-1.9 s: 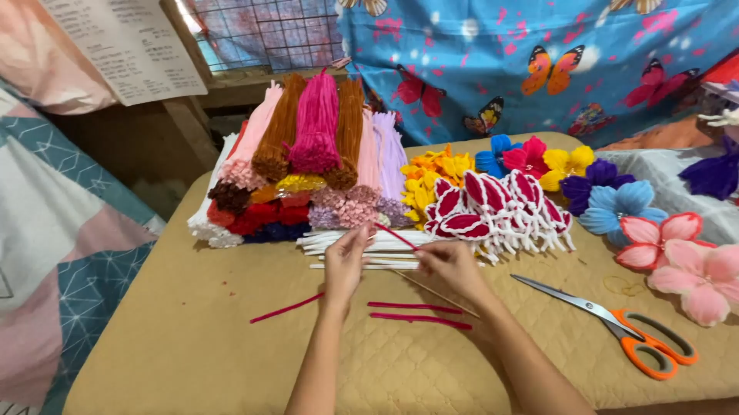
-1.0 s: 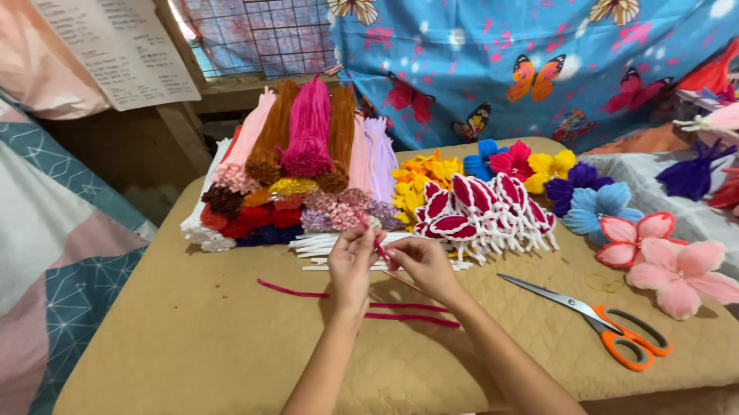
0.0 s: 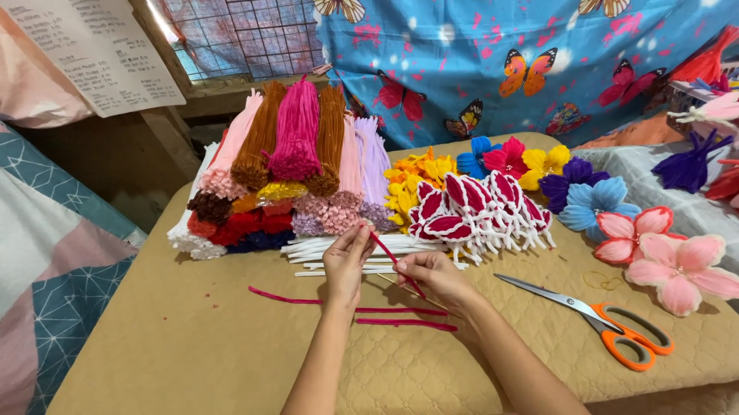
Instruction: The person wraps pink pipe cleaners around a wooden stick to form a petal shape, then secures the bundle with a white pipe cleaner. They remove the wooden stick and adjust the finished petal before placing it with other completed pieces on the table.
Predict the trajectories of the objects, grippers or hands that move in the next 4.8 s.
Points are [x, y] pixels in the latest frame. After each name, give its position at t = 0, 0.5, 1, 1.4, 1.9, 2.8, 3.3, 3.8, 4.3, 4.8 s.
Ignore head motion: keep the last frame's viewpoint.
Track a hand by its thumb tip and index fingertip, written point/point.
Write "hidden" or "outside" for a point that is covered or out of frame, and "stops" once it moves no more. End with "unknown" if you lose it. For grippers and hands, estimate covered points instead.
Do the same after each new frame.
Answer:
dark pink pipe cleaner: [390, 255] [380, 242] [425, 283] [425, 285] [396, 248] [364, 254] [352, 251] [339, 250] [370, 255] [386, 268]
dark pink pipe cleaner: [402, 310] [402, 310] [402, 310] [402, 310] [402, 310] [398, 243] [385, 246] [392, 240] [417, 274] [420, 290]
left hand: [366, 230]/[364, 221] [340, 227]/[340, 226] [414, 256]/[411, 252] [417, 256]/[413, 250] [374, 236]/[375, 237] [383, 239]/[387, 238] [368, 238]/[376, 237] [350, 231]/[357, 233] [393, 245]/[396, 243] [414, 258]/[414, 253]
right hand: [397, 267]/[395, 270] [414, 262]/[411, 258] [421, 251]/[424, 227] [415, 255]/[433, 231] [403, 262]/[406, 253] [414, 260]/[415, 255] [410, 267]/[408, 265] [432, 248]/[423, 241] [440, 243]/[435, 224] [416, 264]/[425, 242]

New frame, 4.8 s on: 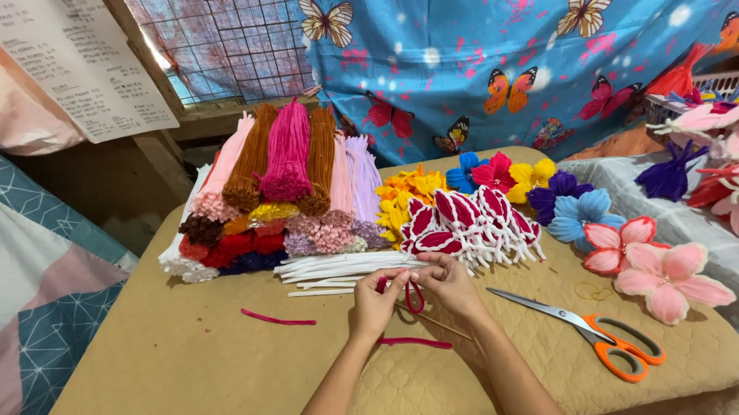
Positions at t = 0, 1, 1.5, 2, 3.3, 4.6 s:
dark pink pipe cleaner: [381, 285] [367, 266] [339, 263] [356, 270] [329, 275] [356, 275]
dark pink pipe cleaner: [415, 307] [384, 276] [338, 263] [355, 270] [328, 275] [356, 275]
dark pink pipe cleaner: [415, 341] [415, 341] [391, 265] [385, 269] [378, 264] [400, 270]
left hand: [408, 274]/[408, 269] [374, 255]/[390, 255] [351, 247]/[356, 249] [375, 254]/[380, 247] [342, 257]/[345, 257] [378, 260]/[379, 260]
right hand: [411, 280]/[419, 257] [387, 294]/[389, 291] [406, 288]/[406, 285] [402, 285]/[400, 283] [411, 275]/[409, 268] [396, 282]/[401, 269]

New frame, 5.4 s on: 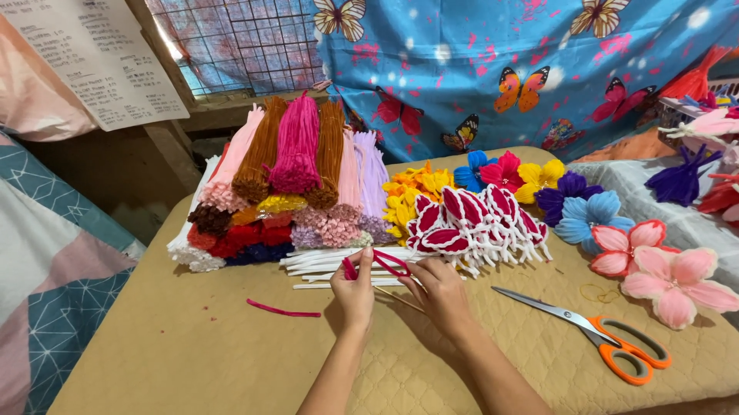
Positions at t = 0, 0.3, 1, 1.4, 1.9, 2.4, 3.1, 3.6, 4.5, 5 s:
dark pink pipe cleaner: [349, 270] [349, 269] [389, 282] [396, 259] [395, 260] [398, 267] [370, 259] [380, 264] [387, 263] [366, 253]
left hand: [370, 250]/[369, 250] [368, 249]/[368, 249] [384, 253]/[399, 236] [412, 264]/[409, 264] [407, 264]/[405, 267] [413, 269]/[412, 271] [393, 259]/[385, 254] [400, 263]/[389, 256] [412, 271]/[411, 273] [387, 259]/[391, 265]
right hand: [403, 277]/[406, 268] [401, 276]/[400, 275] [398, 288]/[395, 282] [413, 271]/[411, 265] [412, 273]/[411, 268] [416, 269]/[413, 266] [409, 271]/[408, 274] [406, 275]/[405, 273] [407, 283]/[406, 284] [425, 273]/[422, 272]

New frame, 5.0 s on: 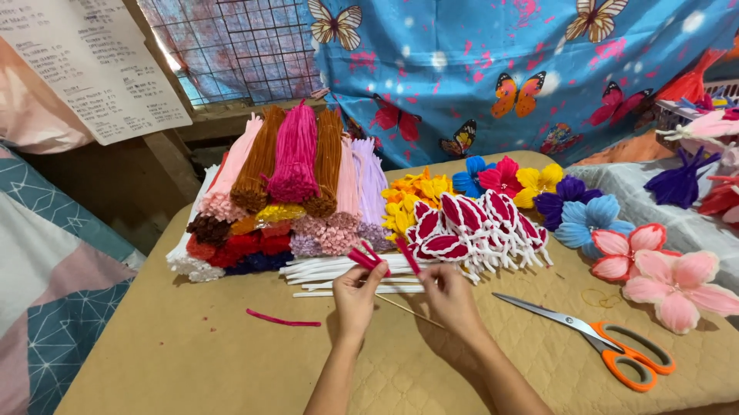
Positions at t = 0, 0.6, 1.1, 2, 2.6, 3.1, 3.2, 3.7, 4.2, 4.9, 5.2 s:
dark pink pipe cleaner: [364, 259] [385, 268] [369, 266] [377, 268] [397, 273] [382, 317] [384, 328] [340, 237] [298, 250] [303, 256] [310, 255]
white pipe cleaner: hidden hidden hidden hidden hidden hidden hidden [376, 265] [426, 244] [359, 253] [374, 236]
left hand: [384, 265]/[389, 271] [405, 274]/[408, 271] [390, 269]/[392, 267] [395, 264]/[396, 281] [345, 258]/[349, 250] [398, 325]/[409, 331] [402, 336]/[399, 352] [355, 229]/[372, 238] [293, 235]/[302, 219] [299, 242]/[301, 223] [306, 238]/[308, 221]
right hand: [423, 278]/[420, 278] [410, 276]/[407, 280] [423, 264]/[419, 266] [407, 273]/[404, 278] [421, 268]/[422, 277] [387, 312]/[391, 305] [389, 310]/[397, 310] [391, 276]/[390, 274] [429, 247]/[426, 248] [418, 271]/[416, 267] [440, 233]/[445, 237]

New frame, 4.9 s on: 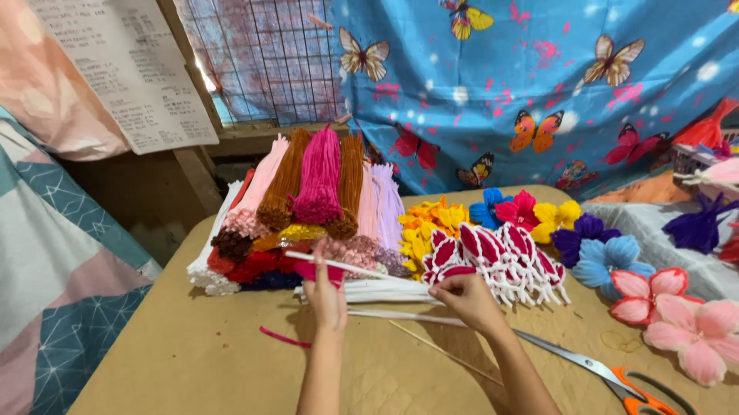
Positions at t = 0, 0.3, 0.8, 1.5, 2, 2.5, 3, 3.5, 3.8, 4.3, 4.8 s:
dark pink pipe cleaner: [320, 273] [328, 273] [360, 277] [399, 285] [400, 285] [388, 282] [352, 276] [380, 278] [396, 296] [383, 288] [412, 312]
white pipe cleaner: [375, 274] [391, 259] [428, 273] [423, 317] [423, 317] [411, 298] [381, 265] [399, 286] [425, 273] [417, 292] [440, 309]
left hand: [318, 259]/[321, 241] [325, 256]/[328, 239] [366, 262]/[385, 264] [417, 278]/[426, 269] [424, 269]/[424, 290] [404, 277]/[410, 284] [354, 259]/[360, 250] [400, 270]/[407, 265] [416, 296]/[422, 301] [397, 276]/[409, 272] [434, 310]/[448, 310]
right hand: [432, 296]/[430, 292] [456, 260]/[460, 264] [486, 254]/[489, 261] [421, 280]/[438, 278] [417, 281]/[437, 276] [417, 279]/[414, 265] [406, 291]/[412, 280] [405, 308]/[405, 302] [418, 287]/[420, 286] [419, 302]/[417, 292] [439, 263]/[437, 265]

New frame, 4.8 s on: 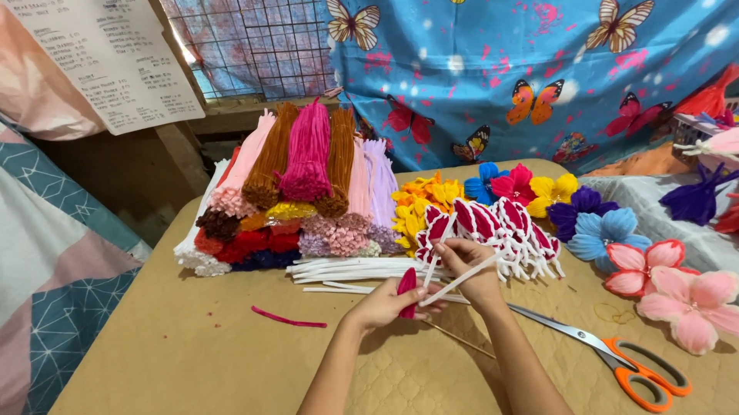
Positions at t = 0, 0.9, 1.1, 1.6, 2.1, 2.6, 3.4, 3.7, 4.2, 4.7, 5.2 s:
dark pink pipe cleaner: [408, 292] [400, 298] [398, 300] [403, 305] [403, 308] [364, 299] [360, 307] [360, 315] [350, 310] [358, 312] [353, 331]
white pipe cleaner: [435, 288] [447, 326] [440, 331] [433, 340] [434, 348] [404, 303] [434, 288] [438, 286] [386, 277] [408, 277] [416, 316]
left hand: [430, 289]/[444, 288] [417, 304]/[420, 311] [410, 306]/[419, 303] [419, 298]/[416, 316] [421, 302]/[412, 316] [366, 304]/[363, 314] [373, 311]/[373, 314] [378, 306]/[381, 308] [365, 287]/[358, 298] [367, 284]/[363, 296] [370, 306]/[362, 314]
right hand: [435, 242]/[433, 244] [411, 294]/[412, 266] [404, 287]/[407, 278] [410, 287]/[410, 287] [403, 280]/[403, 282] [403, 279]/[406, 248] [380, 300]/[382, 302] [382, 301]/[384, 305] [384, 289]/[382, 285] [390, 283]/[392, 283] [386, 315]/[378, 305]

